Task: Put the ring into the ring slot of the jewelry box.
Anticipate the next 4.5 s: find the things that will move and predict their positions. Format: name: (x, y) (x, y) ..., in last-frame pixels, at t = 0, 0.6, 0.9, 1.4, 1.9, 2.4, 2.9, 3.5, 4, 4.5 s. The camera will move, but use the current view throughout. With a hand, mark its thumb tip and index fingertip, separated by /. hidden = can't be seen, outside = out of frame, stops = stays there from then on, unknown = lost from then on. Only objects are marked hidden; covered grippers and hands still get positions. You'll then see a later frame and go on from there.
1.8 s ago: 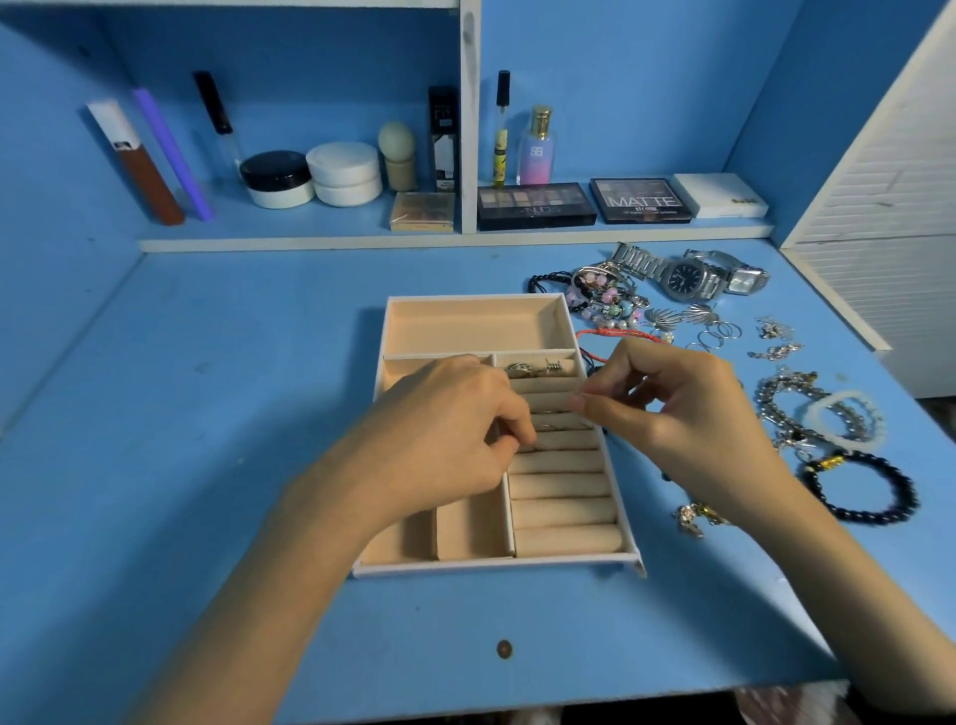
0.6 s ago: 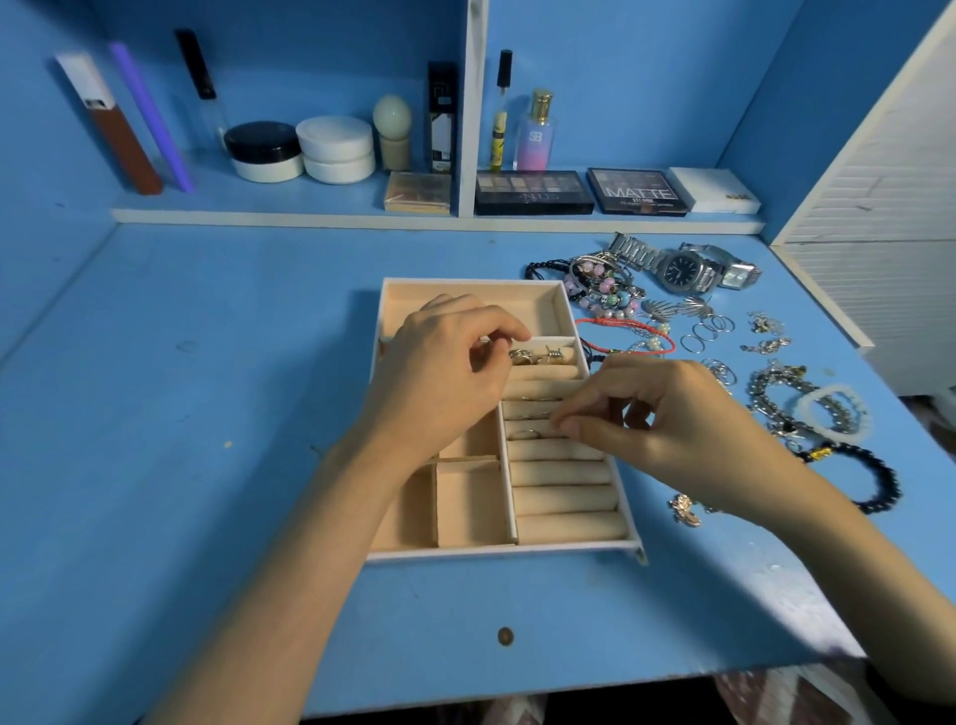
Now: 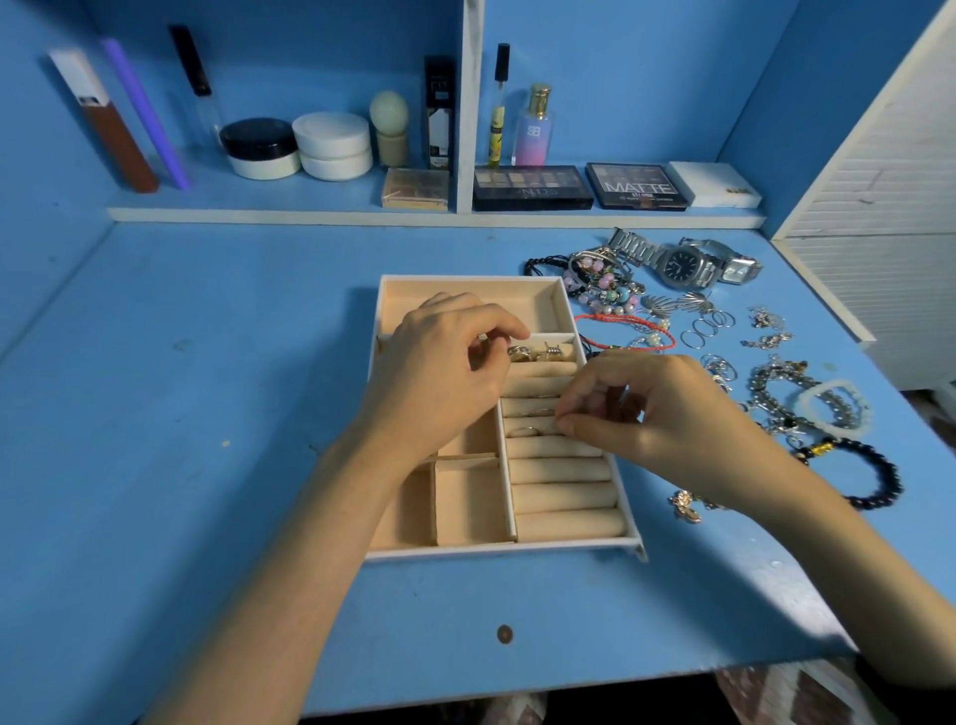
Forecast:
thin silver ring: hidden hidden hidden hidden (709, 327) (678, 334) (676, 334) (678, 331) (684, 332) (602, 323)
thin silver ring: hidden hidden hidden hidden hidden hidden hidden (697, 329) (700, 327) (655, 326)
left hand: (503, 333)/(529, 332) (548, 343)/(575, 341) (671, 331)/(691, 330) (722, 342)/(701, 319) (703, 337)/(710, 332) (678, 335)/(681, 331) (681, 330)/(685, 327) (682, 329)/(688, 326) (688, 331)/(694, 330) (599, 330)/(614, 310)
right hand: (556, 426)/(559, 428) (631, 369)/(628, 374) (737, 317)/(733, 320) (758, 303)/(745, 302) (731, 314)/(726, 309) (700, 325)/(702, 331) (706, 319)/(704, 312) (695, 338)/(692, 328) (692, 338)/(700, 319) (649, 332)/(655, 331)

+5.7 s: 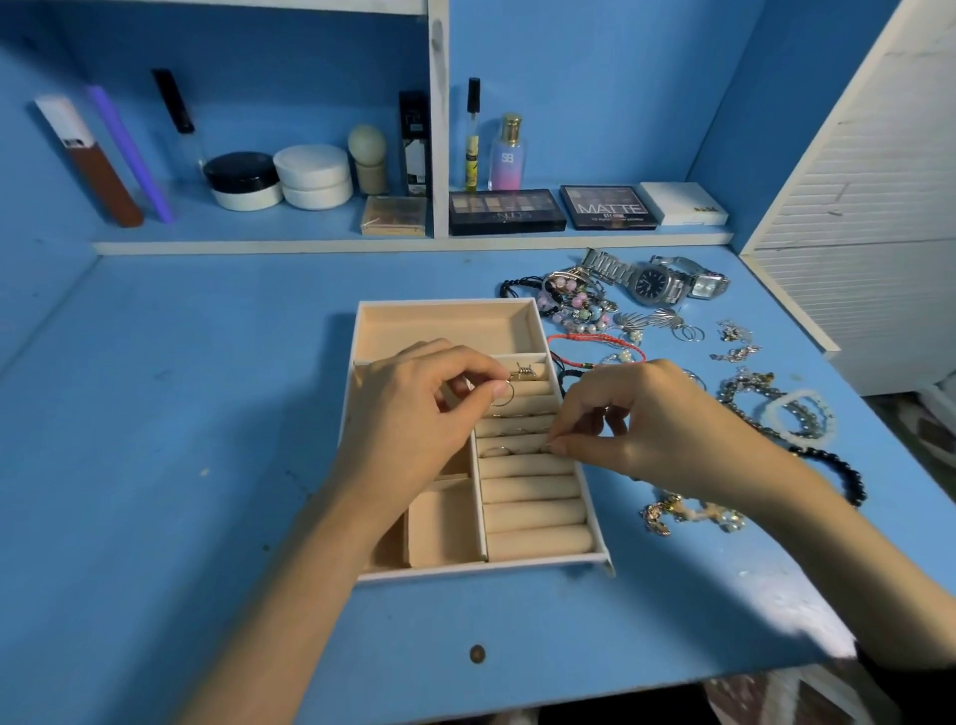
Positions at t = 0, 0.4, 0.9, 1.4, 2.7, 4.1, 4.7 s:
thin silver ring: (502, 393) (503, 394) (507, 446) (509, 470) stops
thin silver ring: (548, 444) (548, 445) (552, 347) (554, 351) (545, 429) hidden hidden
left hand: (503, 384)/(511, 374) (507, 385)/(514, 377) (510, 437)/(517, 433) (516, 466)/(523, 462) (494, 423)/(538, 420) (683, 371)/(695, 359) (677, 355)/(672, 361)
right hand: (551, 444)/(552, 446) (548, 447)/(552, 450) (558, 340)/(546, 345) (561, 343)/(549, 348) (541, 432)/(556, 421) (691, 388)/(685, 372) (690, 388)/(685, 367)

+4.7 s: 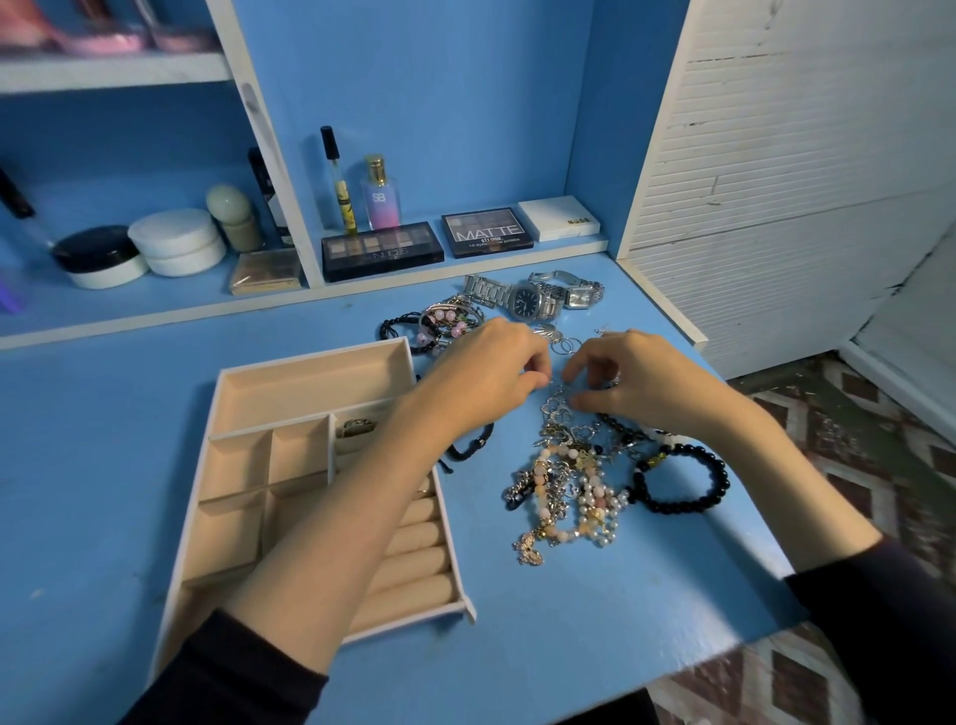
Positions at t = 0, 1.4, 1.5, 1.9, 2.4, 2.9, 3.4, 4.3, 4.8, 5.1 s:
thin silver ring: (548, 375) (380, 427) (375, 459) (382, 514) (388, 524) stops
thin silver ring: (568, 392) (438, 402) (423, 409) (427, 416) (431, 423) (431, 423) (431, 424) (418, 513) stops
left hand: (549, 372)/(546, 378) (382, 433)/(392, 434) (380, 461)/(388, 464) (373, 505)/(379, 506) (381, 520)/(381, 534) (381, 523)/(400, 520) (340, 481)/(393, 480) (307, 434)/(357, 414) stops
right hand: (567, 402)/(561, 381) (443, 405)/(437, 406) (426, 414)/(419, 423) (432, 424)/(425, 428) (436, 428)/(428, 428) (437, 429)/(426, 429) (434, 430)/(427, 432) (430, 502)/(415, 493) (454, 498)/(422, 503) (457, 500)/(418, 505)

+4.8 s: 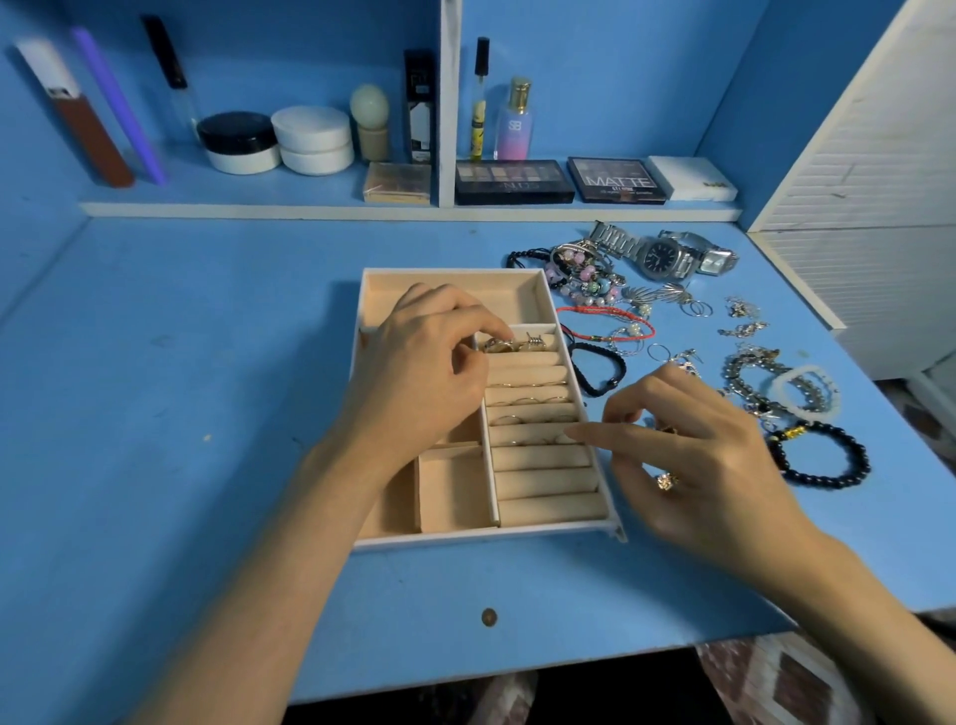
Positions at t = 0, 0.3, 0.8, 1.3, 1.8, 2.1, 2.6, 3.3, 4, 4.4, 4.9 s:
thin silver ring: (659, 351) (659, 351) hidden hidden hidden (674, 350) (668, 334) (658, 333) (550, 350) (521, 435) (519, 461)
thin silver ring: (692, 306) (692, 306) (692, 306) (692, 306) (692, 306) (692, 306) (689, 305) (686, 303) (624, 318) (580, 358) (579, 364)
left hand: (461, 343)/(512, 333) (463, 342)/(513, 332) (544, 340)/(568, 339) (667, 344)/(680, 328) (676, 360)/(668, 335) (680, 360)/(673, 336) (674, 335)/(679, 330) (666, 339)/(671, 333) (557, 357)/(567, 350) (528, 436)/(530, 437) (532, 454)/(548, 450)
right hand: (614, 424)/(573, 425) (608, 429)/(563, 427) (684, 352)/(654, 342) (757, 302)/(730, 285) (759, 300)/(731, 287) (759, 298)/(731, 285) (710, 299)/(714, 284) (685, 300)/(698, 294) (618, 324)/(639, 339) (564, 366)/(592, 376) (567, 370)/(594, 381)

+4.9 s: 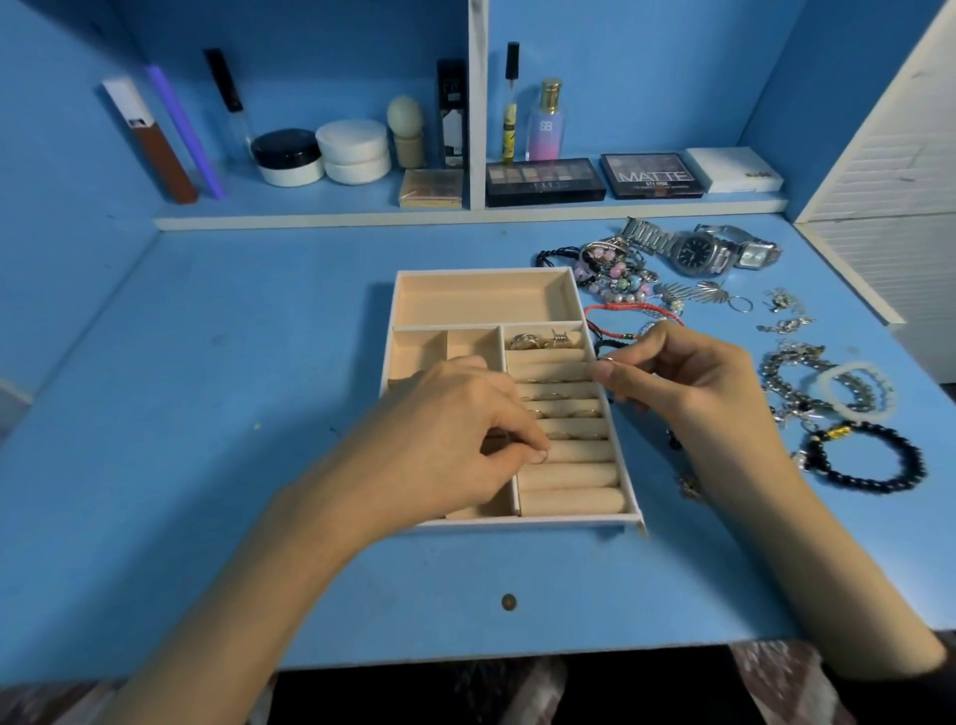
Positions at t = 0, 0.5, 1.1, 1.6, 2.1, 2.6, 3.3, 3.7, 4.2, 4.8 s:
thin silver ring: (603, 360) (599, 362) (565, 454) (572, 456) (573, 457) (573, 455) (567, 463) stops
left hand: (552, 447)/(568, 444) (519, 437)/(571, 454) (489, 338)/(536, 329) (492, 339)/(537, 331) (494, 341)/(539, 334) (498, 337)/(546, 334) (723, 295)/(740, 294) (742, 312)/(746, 300) (757, 309)/(758, 293) (754, 312)/(752, 292)
right hand: (589, 365)/(615, 377) (584, 369)/(610, 383) (563, 457)/(578, 465) (578, 453)/(564, 446) (573, 461)/(572, 464) (580, 450)/(579, 453) (801, 279)/(801, 287) (832, 271)/(827, 275) (837, 268)/(835, 272) (832, 273)/(824, 281)

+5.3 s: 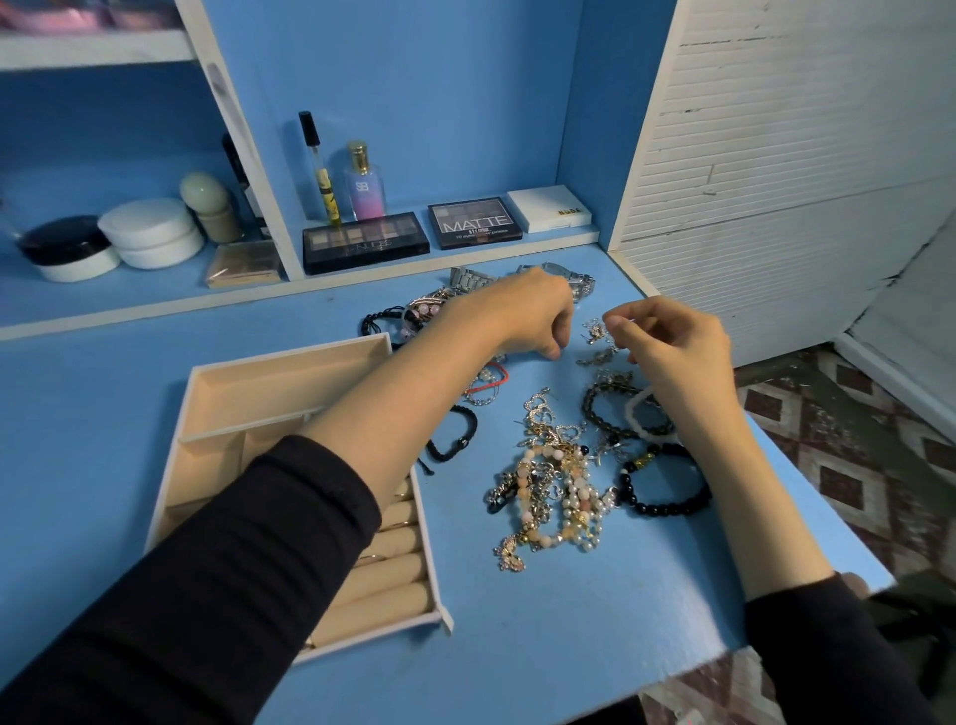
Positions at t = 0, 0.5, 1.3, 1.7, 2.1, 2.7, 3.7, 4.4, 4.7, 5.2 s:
thin silver ring: hidden (552, 345) (492, 334) (485, 358) (484, 372) (482, 376) (475, 384) (331, 493) (309, 517) (326, 513)
thin silver ring: hidden hidden hidden hidden hidden (535, 382) (524, 379) (394, 504) (395, 543) (390, 558)
left hand: (559, 352)/(561, 347) (552, 357)/(562, 337) (493, 332)/(494, 325) (488, 358)/(489, 352) (485, 374)/(487, 369) (487, 378)/(485, 371) (479, 382)/(481, 379) (338, 491)/(341, 475) (320, 503)/(322, 508) (332, 509)/(332, 510)
right hand: (606, 310)/(601, 320) (605, 312)/(599, 320) (568, 354)/(547, 352) (536, 370)/(499, 354) (541, 375)/(513, 364) (527, 391)/(542, 379) (528, 375)/(545, 375) (402, 518)/(380, 503) (401, 544)/(379, 541) (404, 548)/(381, 558)

